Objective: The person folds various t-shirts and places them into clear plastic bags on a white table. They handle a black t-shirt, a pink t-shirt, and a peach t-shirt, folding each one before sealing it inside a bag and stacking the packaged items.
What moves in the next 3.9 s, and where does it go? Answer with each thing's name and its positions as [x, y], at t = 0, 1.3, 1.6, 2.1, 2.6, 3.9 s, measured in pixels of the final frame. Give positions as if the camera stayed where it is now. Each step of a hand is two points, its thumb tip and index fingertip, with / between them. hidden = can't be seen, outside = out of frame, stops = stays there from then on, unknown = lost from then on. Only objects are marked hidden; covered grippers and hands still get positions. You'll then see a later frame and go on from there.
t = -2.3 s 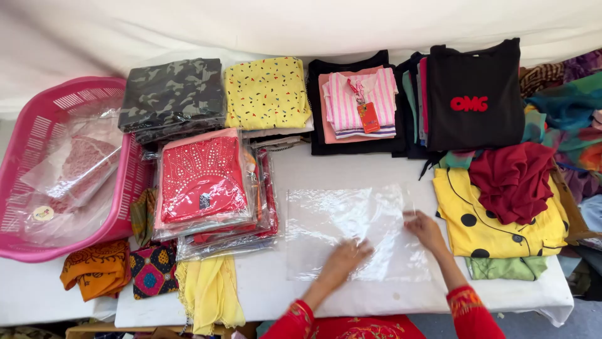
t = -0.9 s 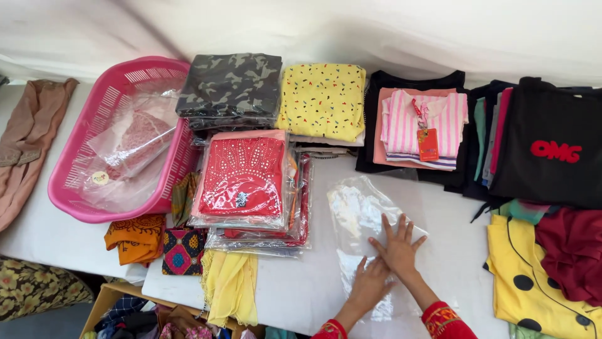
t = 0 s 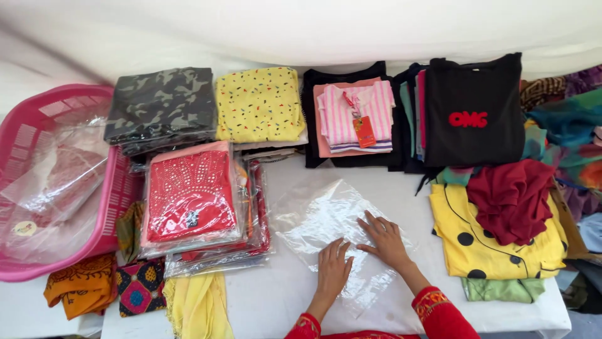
clear plastic bag: [337, 235] [342, 240] [325, 248] [323, 248] [327, 238] [308, 208]
left hand: [352, 257]/[344, 241] [264, 251]/[270, 241] [264, 249]/[269, 240] [289, 260]/[287, 247] [318, 259]/[306, 236] [273, 251]/[276, 242]
right hand: [357, 247]/[360, 219] [384, 279]/[357, 245] [370, 277]/[338, 248] [354, 267]/[345, 239] [362, 258]/[353, 221] [319, 220]/[317, 197]

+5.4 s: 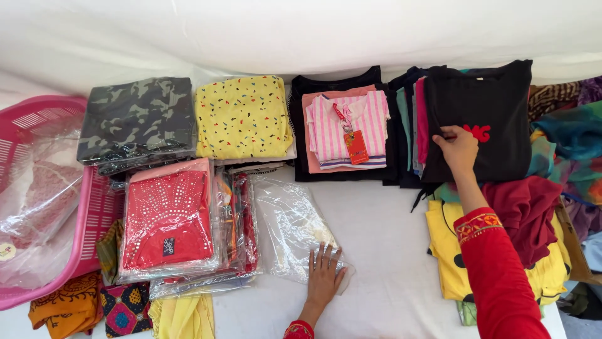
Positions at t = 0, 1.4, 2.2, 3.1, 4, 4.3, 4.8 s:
black OMG t-shirt: [478, 124] [494, 114] [499, 120] [455, 220] [362, 237] [361, 242] [371, 239]
left hand: [346, 269]/[338, 249] [344, 269]/[337, 249] [345, 269]/[338, 249] [353, 270]/[352, 240] [331, 286]/[325, 276] [340, 278]/[344, 255] [342, 266]/[341, 248]
right hand: [435, 136]/[443, 127] [491, 133]/[499, 126] [493, 132]/[531, 116] [461, 208]/[462, 195] [370, 225]/[379, 222] [375, 232]/[375, 229] [359, 276]/[346, 225]

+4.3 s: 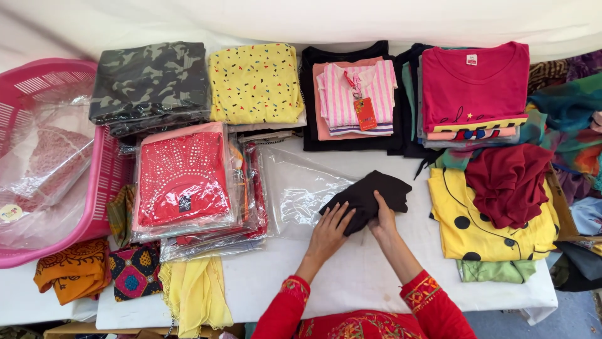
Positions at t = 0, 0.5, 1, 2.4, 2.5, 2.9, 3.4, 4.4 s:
black OMG t-shirt: [367, 200] [379, 191] [385, 208] [362, 198] [360, 199] [356, 201] [337, 196] [335, 200]
left hand: [347, 233]/[352, 209] [350, 220]/[349, 204] [355, 224]/[339, 206] [336, 213]/[334, 213] [335, 214]/[333, 213] [335, 215]/[332, 213] [334, 216]/[332, 211] [347, 226]/[347, 227]
right hand: [378, 193]/[377, 192] [367, 229]/[354, 180] [384, 217]/[382, 199] [356, 206]/[352, 196] [348, 217]/[340, 198] [335, 216]/[322, 203] [311, 209]/[297, 194] [319, 218]/[317, 196]

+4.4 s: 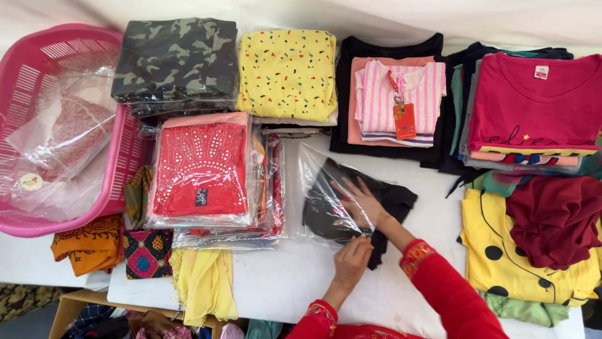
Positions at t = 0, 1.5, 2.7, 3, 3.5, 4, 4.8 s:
clear plastic bag: [334, 196] [367, 204] [354, 228] [347, 218] [344, 220] [347, 219] [357, 225]
black OMG t-shirt: [357, 209] [383, 218] [362, 236] [351, 223] [347, 218] [345, 213] [352, 215]
left hand: [368, 244]/[368, 245] [431, 213]/[433, 215] [352, 289]/[348, 278] [344, 291]/[344, 285] [354, 294]/[351, 287] [352, 294]/[353, 286] [366, 298]/[363, 269]
right hand: [338, 227]/[338, 202] [336, 229]/[329, 198] [333, 259]/[328, 229] [314, 236]/[309, 213] [350, 230]/[345, 201] [335, 225]/[334, 193] [446, 257]/[444, 251]

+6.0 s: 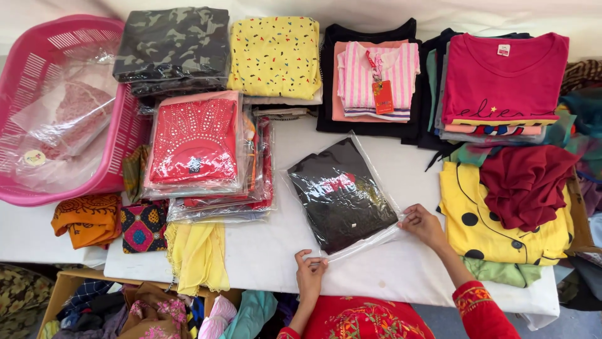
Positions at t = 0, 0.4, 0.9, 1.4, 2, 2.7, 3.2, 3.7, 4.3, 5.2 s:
clear plastic bag: [342, 198] [346, 201] [348, 200] [347, 195] [344, 195] [341, 195] [338, 196] [360, 214] [208, 116] [216, 145]
black OMG t-shirt: [341, 195] [344, 196] [346, 195] [347, 195] [343, 195] [341, 195] [337, 196] [359, 213] [202, 116] [210, 144]
left hand: [325, 260]/[309, 251] [328, 276]/[328, 262] [332, 282]/[334, 261] [327, 255]/[325, 257] [330, 248]/[319, 248] [338, 255]/[335, 231] [330, 242]/[325, 230] [331, 232]/[323, 226] [160, 139]/[152, 125] [212, 131]/[195, 106]
right hand: [398, 226]/[403, 217] [406, 228]/[401, 219] [412, 238]/[400, 219] [405, 221]/[409, 220] [394, 208]/[404, 216] [385, 214]/[385, 196] [375, 211]/[393, 185] [390, 236]/[391, 231] [246, 146]/[256, 132] [217, 126]/[223, 97]

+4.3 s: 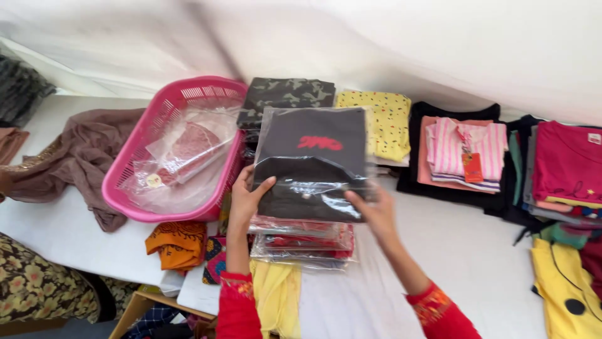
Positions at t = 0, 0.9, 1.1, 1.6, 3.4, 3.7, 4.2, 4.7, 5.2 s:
clear plastic bag: [312, 164] [303, 190] [303, 194] [303, 194] [298, 192] stops
black OMG t-shirt: [312, 164] [302, 189] stops
clear plastic bag: [188, 146] [188, 146] [188, 146] [188, 146] [181, 149] [177, 141] [226, 126] [420, 265] [433, 280]
left hand: [272, 178]/[264, 166] [304, 177]/[292, 153] [305, 180]/[293, 156] [304, 179]/[293, 157] [171, 171]/[163, 183] [163, 142]/[159, 149] [284, 167]/[268, 171] [445, 313]/[449, 308] outside/[444, 329]
right hand: [347, 195]/[354, 183] [308, 172]/[318, 148] [309, 176]/[320, 154] [309, 176]/[320, 156] [416, 307]/[428, 285] [412, 307]/[426, 283] [416, 299]/[430, 276] [529, 294]/[491, 275] [499, 299]/[497, 293]

